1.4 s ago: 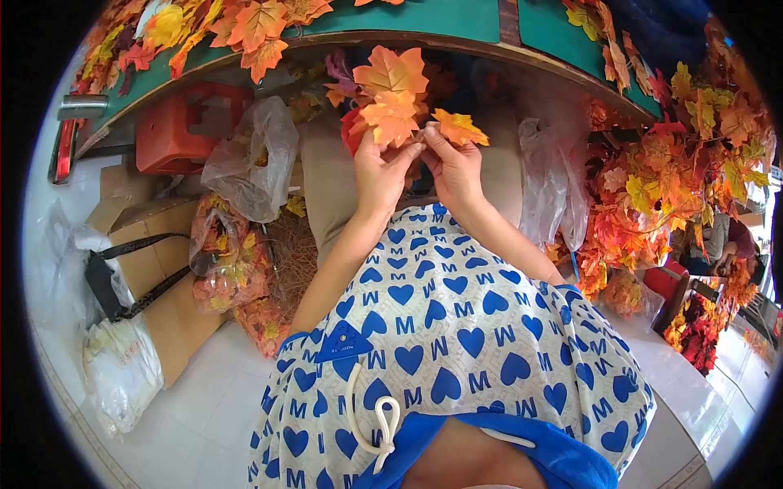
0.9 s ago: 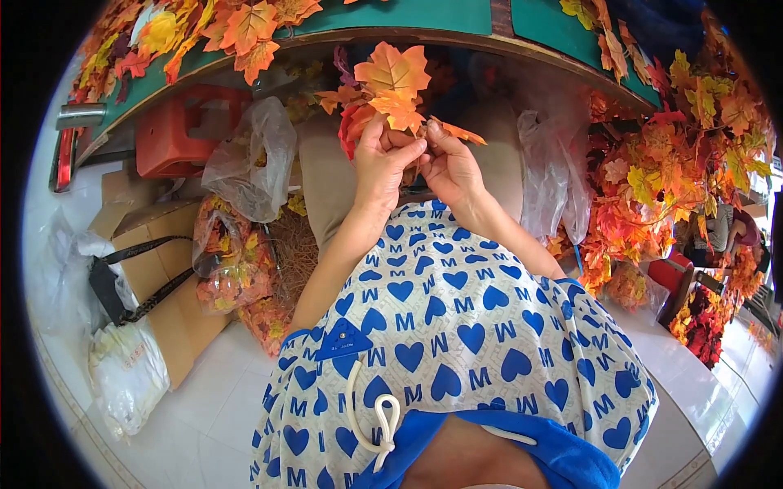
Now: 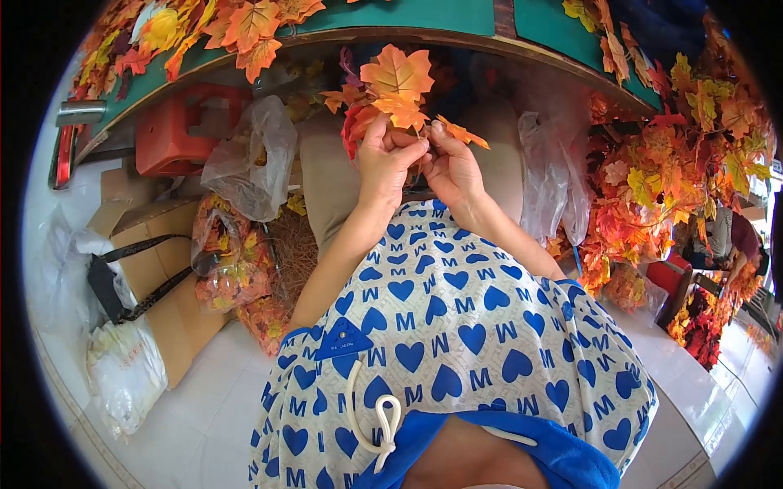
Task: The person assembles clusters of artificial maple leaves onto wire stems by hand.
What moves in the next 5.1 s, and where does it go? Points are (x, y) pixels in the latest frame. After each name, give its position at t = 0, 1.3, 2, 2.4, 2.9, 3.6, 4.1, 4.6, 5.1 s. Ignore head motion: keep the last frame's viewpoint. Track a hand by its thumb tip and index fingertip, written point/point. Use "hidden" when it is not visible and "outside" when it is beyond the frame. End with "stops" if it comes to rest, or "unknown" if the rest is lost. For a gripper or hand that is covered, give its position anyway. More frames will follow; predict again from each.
maple leaf garland on brown wire stem: (394, 93) (394, 99) (396, 100) (397, 99) (397, 99) (397, 100) (398, 103) (392, 105) (365, 102)
left hand: (426, 139)/(411, 118) (420, 141)/(393, 108) (424, 143)/(396, 108) (425, 143)/(395, 108) (425, 142)/(397, 106) (425, 142)/(396, 106) (423, 146)/(412, 124) (414, 140)/(402, 122) (353, 115)/(349, 109)
right hand: (441, 123)/(434, 122) (439, 131)/(432, 130) (441, 131)/(435, 130) (442, 131)/(437, 129) (441, 130)/(436, 128) (438, 133)/(437, 131) (433, 137)/(433, 136) (423, 143)/(425, 138) (409, 146)/(400, 143)

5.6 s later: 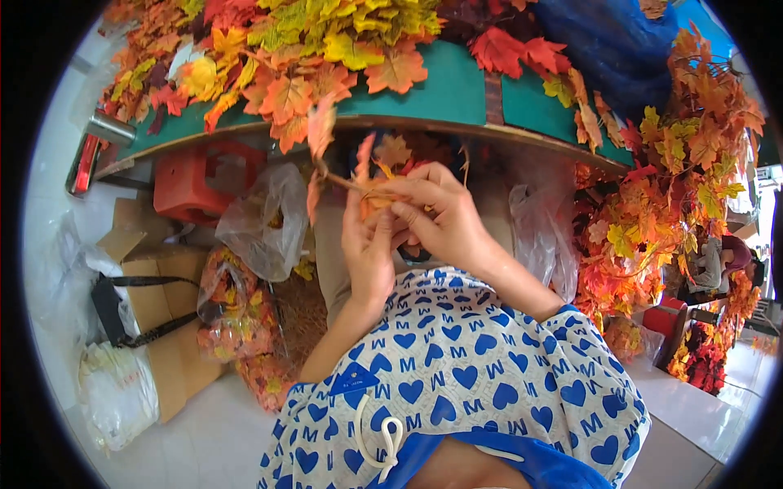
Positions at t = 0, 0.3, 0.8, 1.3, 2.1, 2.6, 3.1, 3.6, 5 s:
maple leaf garland on brown wire stem: (361, 177) (361, 194) (383, 178) (389, 182) (378, 182) (373, 183) (381, 186) (353, 187) (362, 195)
yellow-green leaf sprig: hidden hidden hidden outside outside (508, 5) (501, 7) (417, 159) (413, 186)
yellow-green leaf sprig: hidden hidden hidden hidden hidden (500, 38) (526, 50) (550, 63) (550, 63)
left hand: (388, 210)/(364, 180) (379, 239)/(353, 213) (400, 202)/(413, 196) (420, 225)/(431, 212) (414, 221)/(425, 208) (406, 201)/(412, 185) (409, 208)/(414, 191) (397, 190)/(393, 177) (402, 202)/(399, 191)
right hand: (405, 201)/(392, 181) (415, 202)/(409, 195) (416, 202)/(418, 190) outside outside (519, 23)/(514, 19) (503, 8)/(501, 4) (423, 169)/(421, 161) (417, 204)/(418, 198)

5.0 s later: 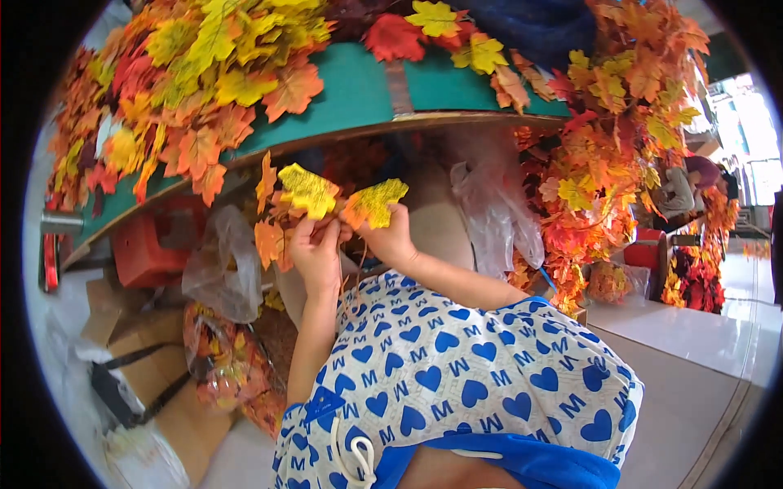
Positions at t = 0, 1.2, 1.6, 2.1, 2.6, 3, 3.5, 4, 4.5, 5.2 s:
maple leaf garland on brown wire stem: (294, 222) (325, 203) (314, 200) (318, 200) (316, 200) (314, 200) (296, 206) (300, 193) (314, 191) (319, 193)
yellow-green leaf sprig: (341, 199) (323, 206) (300, 220) (315, 220) (315, 220) (314, 221) (292, 222) (291, 197) (311, 194) (306, 205)
golden leaf sprig with red tips: (122, 149) (122, 149) (122, 149) (122, 149) (135, 143) (106, 111) outside (369, 206) (359, 208) (351, 178)
left hand: (334, 218)/(329, 208) (342, 244)/(341, 238) (323, 251)/(327, 248) (336, 251)/(338, 247) unknown
right hand: (350, 216)/(350, 209) (301, 78)/(298, 69) (315, 58)/(314, 51) (139, 100)/(129, 102) (143, 125)/(133, 119) (109, 104)/(110, 96) outside (367, 204)/(364, 197) (355, 215)/(352, 201) (358, 195)/(360, 201)

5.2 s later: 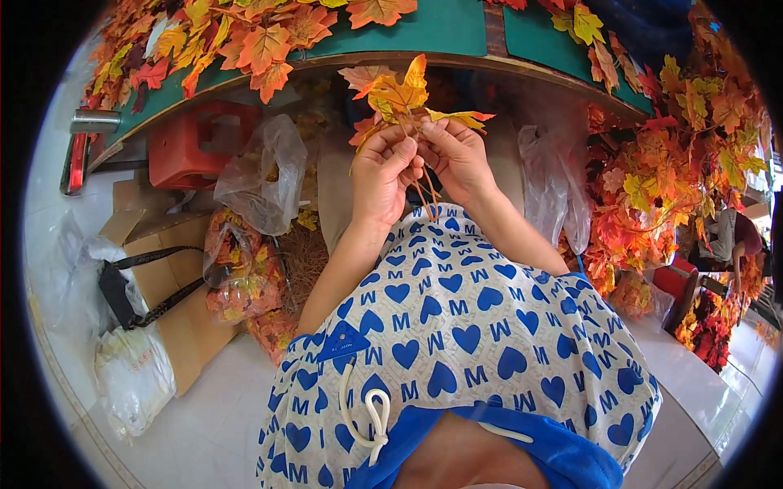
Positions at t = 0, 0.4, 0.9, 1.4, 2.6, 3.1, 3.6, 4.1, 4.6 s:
maple leaf garland on brown wire stem: (389, 110) (389, 108) (392, 110) (397, 111) (379, 118) (398, 126) (386, 129) (370, 114) (370, 118)
yellow-green leaf sprig: (373, 120) (373, 118) (362, 129) (365, 127) (350, 129) (372, 136) (362, 142) (341, 132) (334, 133)
golden leaf sprig with red tips: (426, 104) (426, 104) (414, 107) (410, 116) (404, 109) (420, 132) (410, 133) (390, 108) (387, 95)
orange leaf sprig: hidden hidden hidden hidden outside outside (396, 1) outside (399, 125)
left hand: (408, 139)/(408, 130) (409, 137)/(410, 127) (403, 143)/(402, 124) (397, 145)/(396, 127) (382, 151)/(388, 137) (407, 169)/(414, 160) (406, 170)/(410, 164) (397, 145)/(396, 137) (392, 145)/(387, 130)
right hand: (431, 121)/(431, 128) (427, 123)/(426, 128) (420, 130)/(409, 135) (414, 136)/(410, 148) (402, 14)/(402, 8) outside outside outside (415, 132)/(412, 135)

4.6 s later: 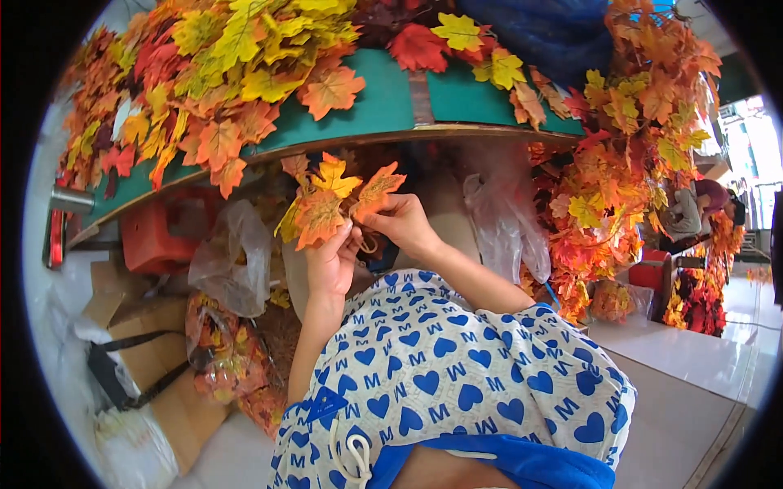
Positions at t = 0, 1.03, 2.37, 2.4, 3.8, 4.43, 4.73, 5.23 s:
orange leaf sprig: (347, 205) (354, 203) (360, 205) (360, 205) (371, 207) (368, 202) (361, 208) (324, 197)
left hand: (344, 225)/(338, 211) (356, 225)/(350, 214) (362, 223)/(354, 214) (362, 223)/(355, 214) (366, 223)/(357, 214) (360, 221)/(356, 214) (349, 217)/(350, 215) (327, 217)/(333, 209)
right hand: (362, 210)/(360, 213) (371, 205)/(365, 203) (375, 208)/(370, 207) (375, 208)/(370, 207) (382, 208)/(378, 205) (373, 218)/(376, 210) (368, 225)/(367, 218) (371, 234)/(364, 225)

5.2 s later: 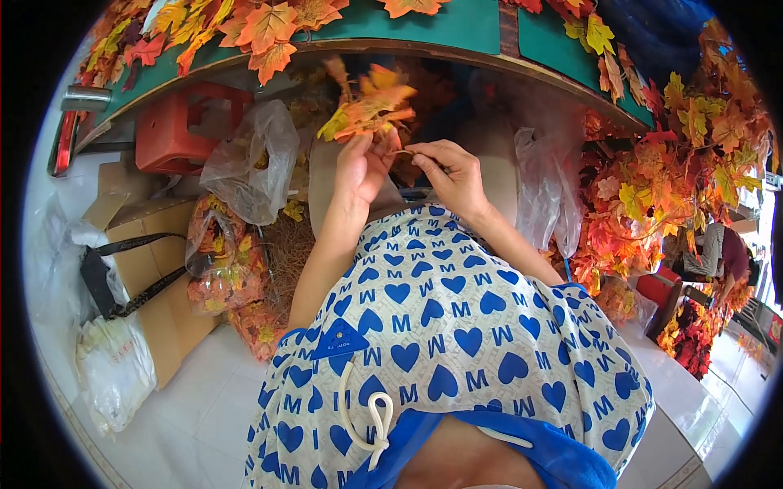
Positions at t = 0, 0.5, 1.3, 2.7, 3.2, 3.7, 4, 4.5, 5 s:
maple leaf garland on brown wire stem: (369, 108) (401, 118) (414, 136) (396, 110) (391, 113) (403, 116) (403, 134) (396, 134) (393, 137)
golden leaf sprig with red tips: hidden hidden (439, 172) hidden hidden hidden (404, 161) (393, 165) (389, 168)
orange leaf sprig: (373, 110) (396, 108) (410, 125) (390, 97) (383, 102) (396, 102) (405, 113) (394, 113) (391, 117)
red and purple leaf sprig: hidden outside outside (409, 112) (404, 118) (400, 124) (356, 137) (345, 136) (343, 136)
left hand: (371, 131)/(380, 125) (394, 145)/(401, 139) (400, 157)/(406, 145) (394, 144)/(390, 128) (391, 145)/(388, 130) (391, 143)/(389, 133) (359, 157)/(363, 148) (342, 158)/(349, 147) (342, 160)/(348, 150)
right hand: (420, 159)/(415, 148) (430, 124)/(424, 112) outside (411, 132)/(414, 128) (406, 141)/(406, 136) (428, 156)/(424, 147) (556, 210)/(553, 207) (479, 235)/(480, 240) (477, 229)/(476, 234)

